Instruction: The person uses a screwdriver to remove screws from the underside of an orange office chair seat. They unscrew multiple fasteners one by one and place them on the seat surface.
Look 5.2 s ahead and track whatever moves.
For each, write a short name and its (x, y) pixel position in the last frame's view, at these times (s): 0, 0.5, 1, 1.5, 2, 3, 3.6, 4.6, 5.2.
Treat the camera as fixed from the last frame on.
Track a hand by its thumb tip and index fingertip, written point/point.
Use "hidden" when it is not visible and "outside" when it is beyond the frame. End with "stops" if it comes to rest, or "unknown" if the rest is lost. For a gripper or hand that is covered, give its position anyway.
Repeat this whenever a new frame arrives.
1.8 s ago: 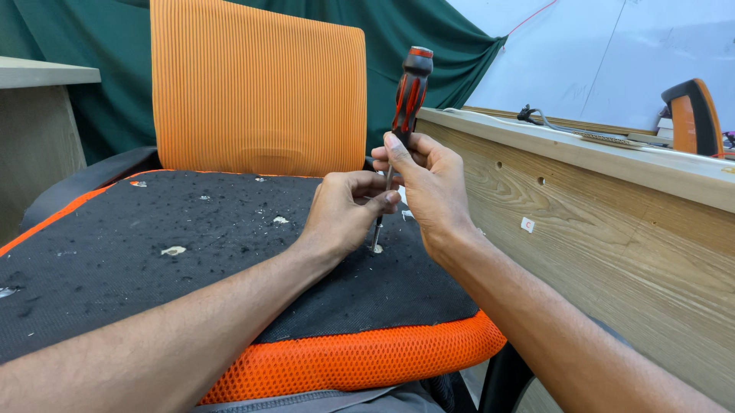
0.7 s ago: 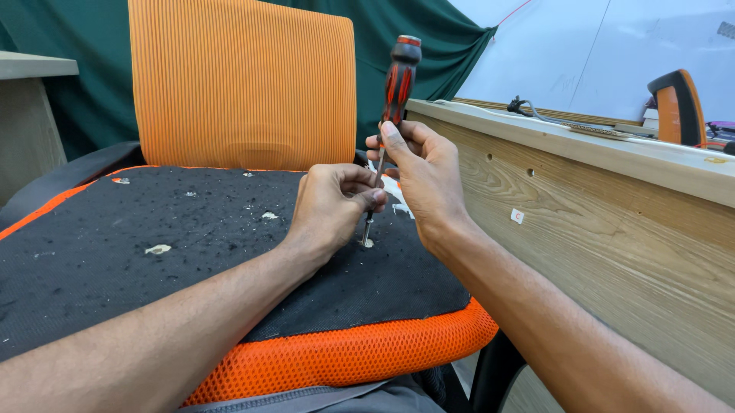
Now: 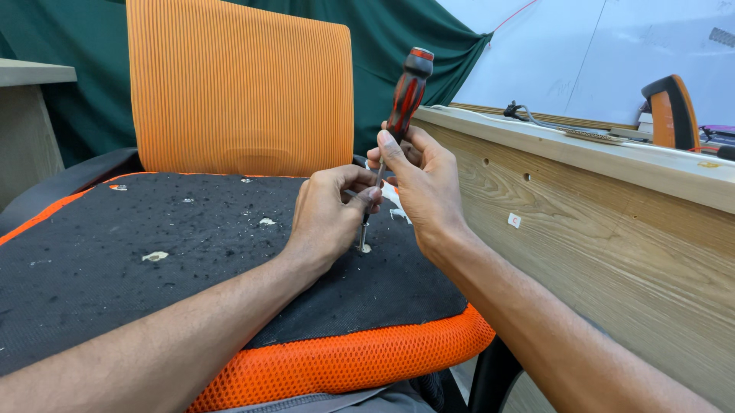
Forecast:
left hand: (376, 192)/(380, 188) (383, 191)/(376, 189) (380, 192)/(386, 189) (384, 196)/(380, 193) (385, 190)/(389, 187) (385, 186)/(396, 187) (381, 196)/(381, 189) (380, 194)/(379, 189) (376, 190)/(386, 185)
right hand: (384, 134)/(378, 132) (385, 137)/(369, 142) (391, 137)/(378, 133) (387, 134)/(374, 134) (387, 133)/(374, 135) (378, 139)/(368, 137) (383, 137)/(373, 132) (383, 134)/(373, 136) (387, 133)/(373, 148)

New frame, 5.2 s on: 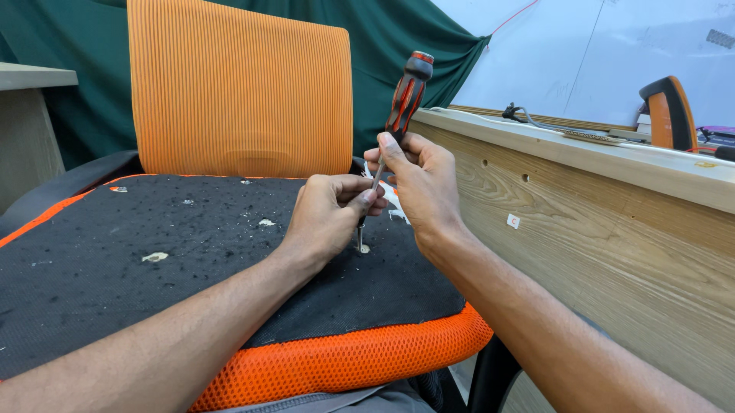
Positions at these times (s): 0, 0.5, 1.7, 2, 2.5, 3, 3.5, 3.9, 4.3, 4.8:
red and black screwdriver: (392, 139) (392, 135) (396, 137) (408, 132) (435, 142) (423, 155) (423, 159) (415, 168) (403, 170) (397, 171)
long silver screw: (359, 237) (364, 234) (365, 234) (361, 231) (355, 230) (349, 230) (351, 228) (337, 229) (319, 229) (298, 230)
left hand: (375, 192)/(385, 187) (380, 201)/(376, 192) (366, 236)/(361, 214) (366, 231)/(366, 217) (317, 230)/(325, 227) (358, 248)/(339, 239) (354, 246)/(339, 239) (321, 232)/(328, 228) (300, 228)/(317, 224) (229, 204)/(205, 206)
right hand: (385, 135)/(372, 151) (385, 134)/(373, 142) (389, 135)/(378, 147) (403, 126)/(392, 136) (420, 131)/(419, 135) (409, 141)/(406, 148) (411, 147)/(409, 153) (400, 151)/(405, 156) (386, 153)/(396, 158) (386, 151)/(387, 167)

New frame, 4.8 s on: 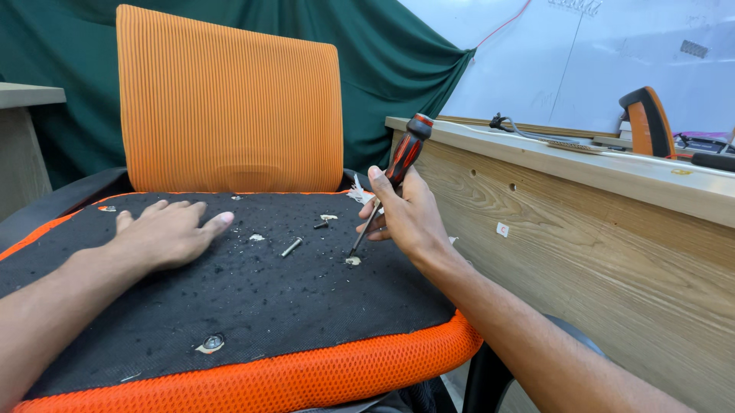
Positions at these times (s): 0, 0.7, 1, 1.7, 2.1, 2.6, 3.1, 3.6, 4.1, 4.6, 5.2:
red and black screwdriver: (387, 186) (385, 190) (400, 183) (394, 214) (415, 217) (423, 222) (329, 243) (297, 244) (293, 234) (254, 170) (193, 169)
orange seat cushion with black underside: (214, 281) (214, 281) (214, 281) (219, 282) (233, 294) (234, 308) (228, 303) stops
dark screw: (176, 224) (176, 224) (176, 224) (176, 224) (176, 224) (176, 224) (176, 224) (176, 224) (176, 224) (176, 224) (145, 231)
left hand: (223, 221)/(200, 223) (167, 222)/(180, 219) (148, 225)/(119, 213) (81, 231)/(28, 243) (62, 253)/(44, 276) (69, 246)/(56, 253) (199, 236)/(194, 229) (185, 241)/(189, 230) (193, 247)/(210, 235) (154, 239)/(174, 236) (174, 237)/(173, 230)
right hand: (376, 168)/(378, 182) (372, 170)/(374, 183) (389, 162)/(393, 180) (388, 220)/(398, 212) (400, 222)/(409, 228) (407, 229)/(429, 228) (302, 253)/(336, 263) (260, 239)/(288, 257) (262, 215)/(280, 232) (248, 134)/(253, 173) (168, 155)/(198, 171)

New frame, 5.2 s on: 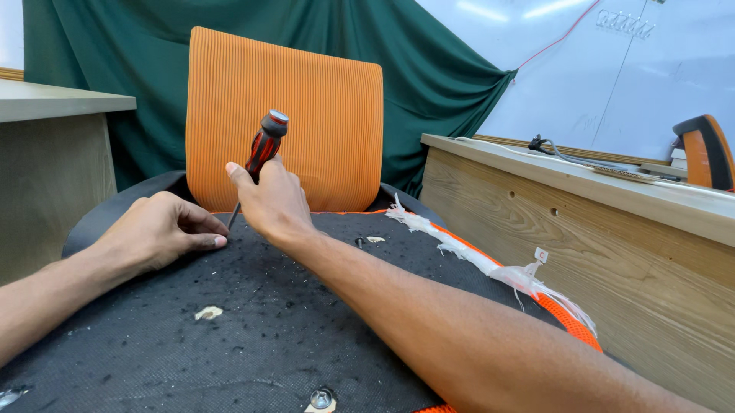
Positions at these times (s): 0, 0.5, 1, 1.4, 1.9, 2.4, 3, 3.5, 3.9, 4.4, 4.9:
red and black screwdriver: (249, 178) (239, 172) (247, 173) (244, 172) (230, 163) (211, 166) (228, 164) (224, 165) (232, 166) (230, 166) (222, 164)
left hand: (227, 242)/(225, 235) (221, 242)/(213, 226) (224, 236)/(218, 223) (228, 236)/(218, 222) (226, 236)/(217, 223) (227, 222)/(224, 230) (227, 225)/(214, 224) (219, 220)/(222, 207) (227, 213)/(230, 204) (224, 215)/(219, 211) (224, 213)/(224, 208)
right hand: (231, 164)/(254, 180) (218, 162)/(242, 180) (214, 159)/(248, 195) (213, 162)/(252, 190) (206, 153)/(236, 158) (196, 153)/(200, 163) (209, 166)/(226, 164) (213, 167)/(220, 160) (216, 169)/(225, 182) (218, 184)/(225, 183) (215, 177)/(223, 188)

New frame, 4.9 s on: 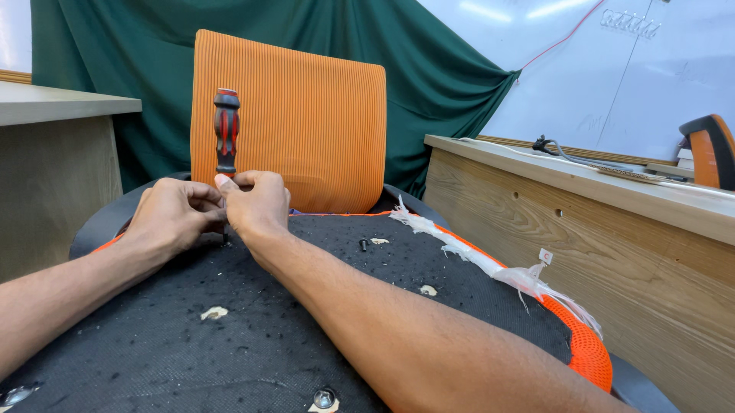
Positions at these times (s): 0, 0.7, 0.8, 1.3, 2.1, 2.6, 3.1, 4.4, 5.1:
right hand: (219, 177)/(227, 188) (220, 181)/(226, 189) (221, 181)/(227, 189) (220, 177)/(229, 184) (223, 192)/(230, 196) (223, 191)/(230, 200) stops

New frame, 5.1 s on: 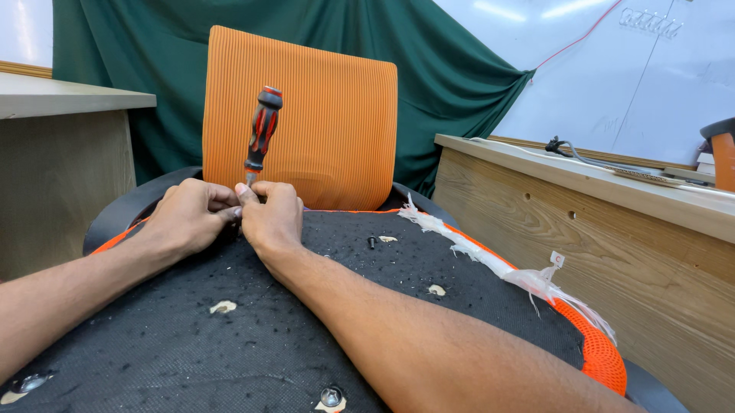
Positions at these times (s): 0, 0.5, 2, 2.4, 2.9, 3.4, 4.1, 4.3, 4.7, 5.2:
red and black screwdriver: (255, 159) (257, 160) (245, 155) (249, 156) (253, 157) (252, 157) (239, 153) (238, 153) (244, 152) (247, 154)
right hand: (239, 186)/(242, 199) (240, 185)/(243, 200) (236, 156)/(247, 145) (248, 153)/(250, 143) (246, 157)/(248, 143) (250, 158)/(253, 151) (230, 158)/(243, 143) (229, 159)/(235, 154) (236, 149)/(243, 147) (251, 154)/(247, 143)

